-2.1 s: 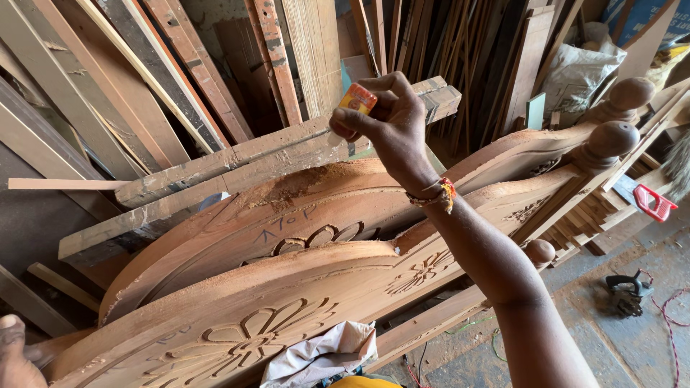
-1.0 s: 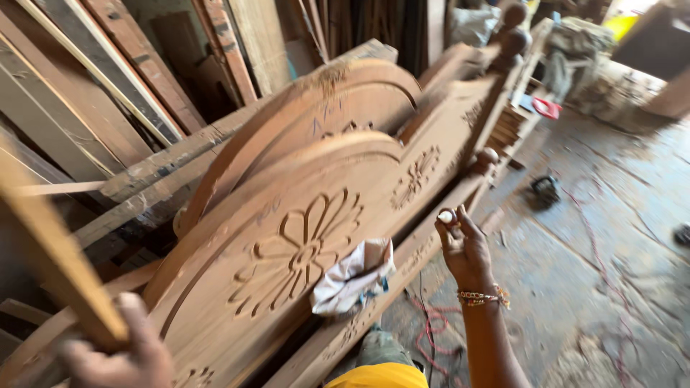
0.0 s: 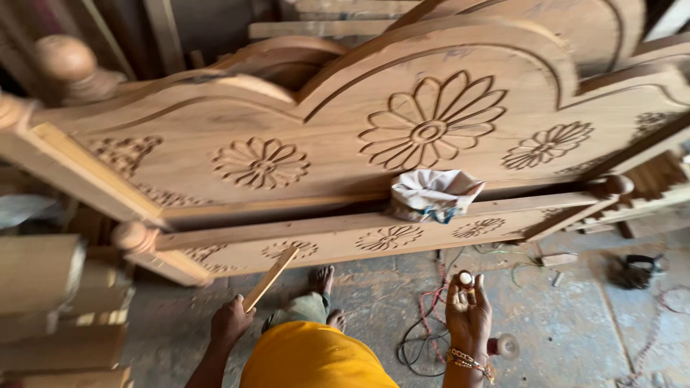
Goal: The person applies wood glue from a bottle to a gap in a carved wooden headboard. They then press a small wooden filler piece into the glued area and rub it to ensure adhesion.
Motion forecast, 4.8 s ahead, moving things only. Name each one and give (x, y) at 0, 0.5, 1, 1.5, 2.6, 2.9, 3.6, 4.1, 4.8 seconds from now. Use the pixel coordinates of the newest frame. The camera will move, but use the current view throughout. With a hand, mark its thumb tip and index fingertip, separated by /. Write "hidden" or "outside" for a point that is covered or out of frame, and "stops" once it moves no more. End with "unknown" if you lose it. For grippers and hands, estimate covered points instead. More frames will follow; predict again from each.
small orange glue bottle: (466, 279) (435, 280) (380, 306) (381, 324) (342, 264) (314, 178) (276, 99) (244, 91) (235, 89)
thin flat wooden strip: (271, 278) (265, 264) (265, 236) (275, 240) (288, 238) (273, 239) stops
left hand: (271, 293)/(249, 282) (291, 272)/(274, 267) (290, 232)/(281, 224) (267, 242)/(264, 224) (264, 222)/(268, 211) (158, 141)/(153, 129) (102, 82)/(101, 79) (100, 89)/(98, 80) (97, 86)/(94, 79)
right hand: (487, 265)/(473, 263) (457, 269)/(444, 260) (406, 302)/(393, 293) (400, 321)/(392, 315) (361, 264)/(354, 260) (329, 178)/(335, 173) (270, 94)/(293, 95) (237, 92)/(262, 84) (230, 90)/(253, 78)

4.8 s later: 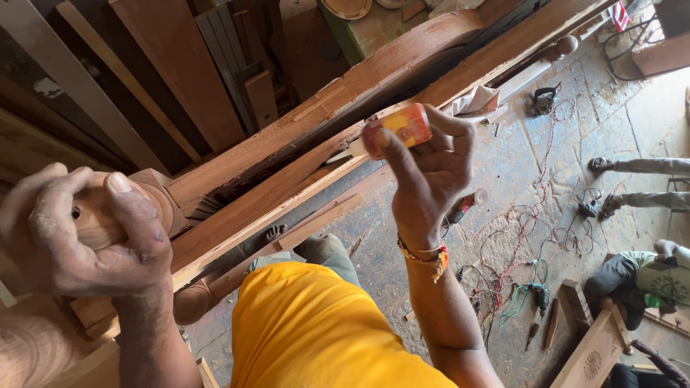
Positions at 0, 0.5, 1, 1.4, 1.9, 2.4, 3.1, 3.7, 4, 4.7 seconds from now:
small orange glue bottle: (395, 130) (416, 117) (433, 110) (439, 108) (439, 109) (431, 111) (425, 119) (409, 124) (400, 125) (405, 107)
left hand: (110, 193)/(90, 182) (115, 187)/(93, 178) (124, 193)/(96, 183) (124, 196)/(92, 184) (130, 197)/(92, 184) (135, 198)/(91, 183) unknown
right hand: (389, 135)/(424, 110) (408, 120)/(442, 103) (425, 111)/(464, 96) (432, 110)/(473, 96) (431, 110)/(471, 98) (424, 113)/(464, 100) (416, 123)/(457, 108) (399, 130)/(441, 115) (390, 132)/(431, 113) (395, 110)/(435, 95)

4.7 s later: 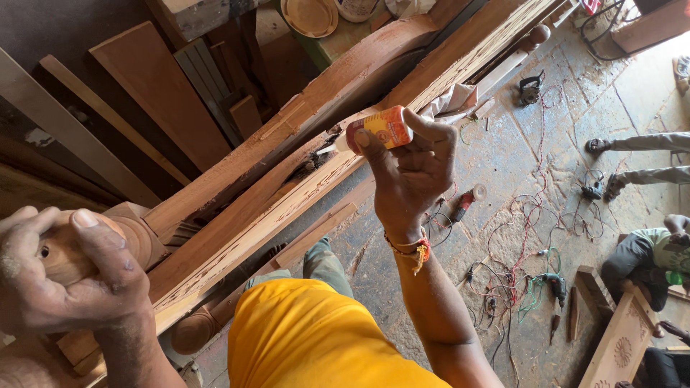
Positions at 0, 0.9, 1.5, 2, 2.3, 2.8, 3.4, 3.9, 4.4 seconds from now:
small orange glue bottle: (377, 131) (377, 127) (376, 124) (391, 118) (398, 130) (393, 136) (392, 146) (399, 140) (390, 133)
right hand: (368, 135)/(407, 116) (371, 128)/(407, 114) (371, 124)/(405, 112) (401, 117)/(412, 106) (414, 125)/(411, 117) (398, 137)/(413, 126) (392, 148)/(421, 129) (394, 143)/(426, 128) (392, 137)/(412, 122)

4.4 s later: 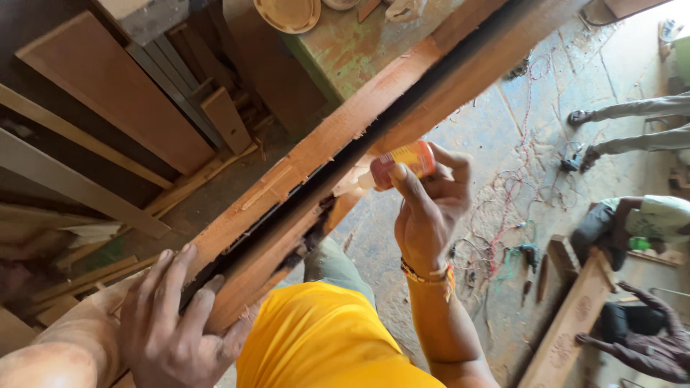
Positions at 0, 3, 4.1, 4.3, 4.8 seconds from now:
small orange glue bottle: (401, 165) (371, 173) stops
left hand: (251, 297)/(210, 285) (217, 226)/(158, 192) (267, 272)/(168, 253) (246, 282)/(158, 266) unknown
right hand: (403, 171)/(426, 152) (429, 104)/(428, 103) (445, 105)/(443, 94) (504, 100)/(501, 95) (338, 211)/(333, 205)

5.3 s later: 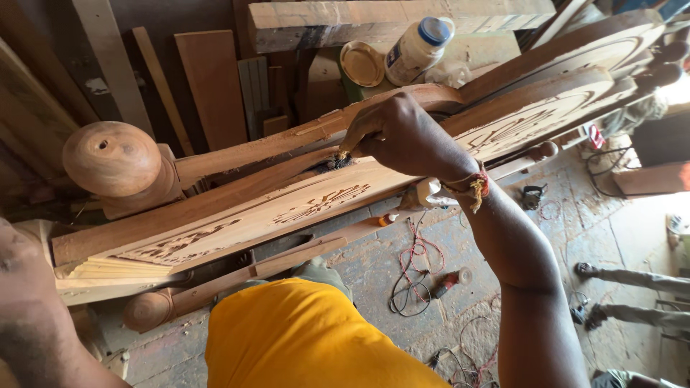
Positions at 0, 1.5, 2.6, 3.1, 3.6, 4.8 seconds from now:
clump of sawdust filler: (343, 155) (315, 170) (334, 161) (335, 163) (336, 162) (339, 156)
left hand: outside/(29, 249) (31, 241)/(46, 247) (51, 231)/(55, 236) unknown
right hand: (355, 142)/(344, 144) (325, 161)/(319, 165) (365, 149)/(356, 149) (360, 150)/(355, 149) (361, 150)/(349, 141) (400, 216)/(409, 202)

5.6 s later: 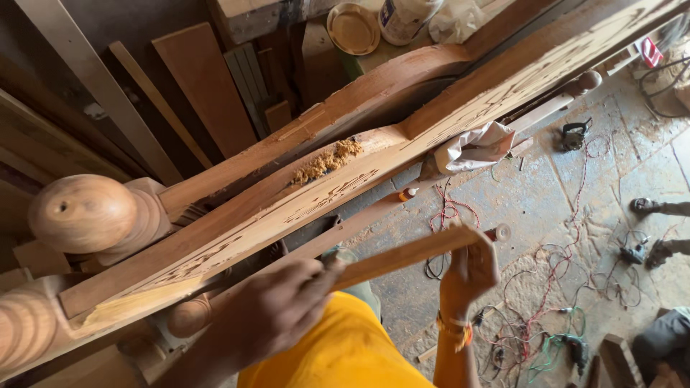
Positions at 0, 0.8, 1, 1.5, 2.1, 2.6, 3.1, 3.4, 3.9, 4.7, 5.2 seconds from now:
thin flat wooden strip: (390, 261) (287, 149) (297, 160) (307, 158) (309, 147) stops
left hand: (326, 291)/(334, 255) (233, 189)/(227, 170) (236, 195)/(231, 177) (263, 223)/(239, 180) (261, 229)/(241, 188) (260, 224)/(242, 186) (256, 230)/(238, 190) (258, 231)/(238, 188) stops
right hand: (458, 238)/(464, 228) (436, 221)/(443, 209) (430, 219)/(438, 208) (392, 201)/(405, 179) (345, 194)/(357, 154) (346, 198)/(355, 155) (349, 207)/(354, 160) (345, 205)/(347, 159) (346, 192)/(352, 149) (339, 187)/(351, 147) (343, 187)/(351, 144)

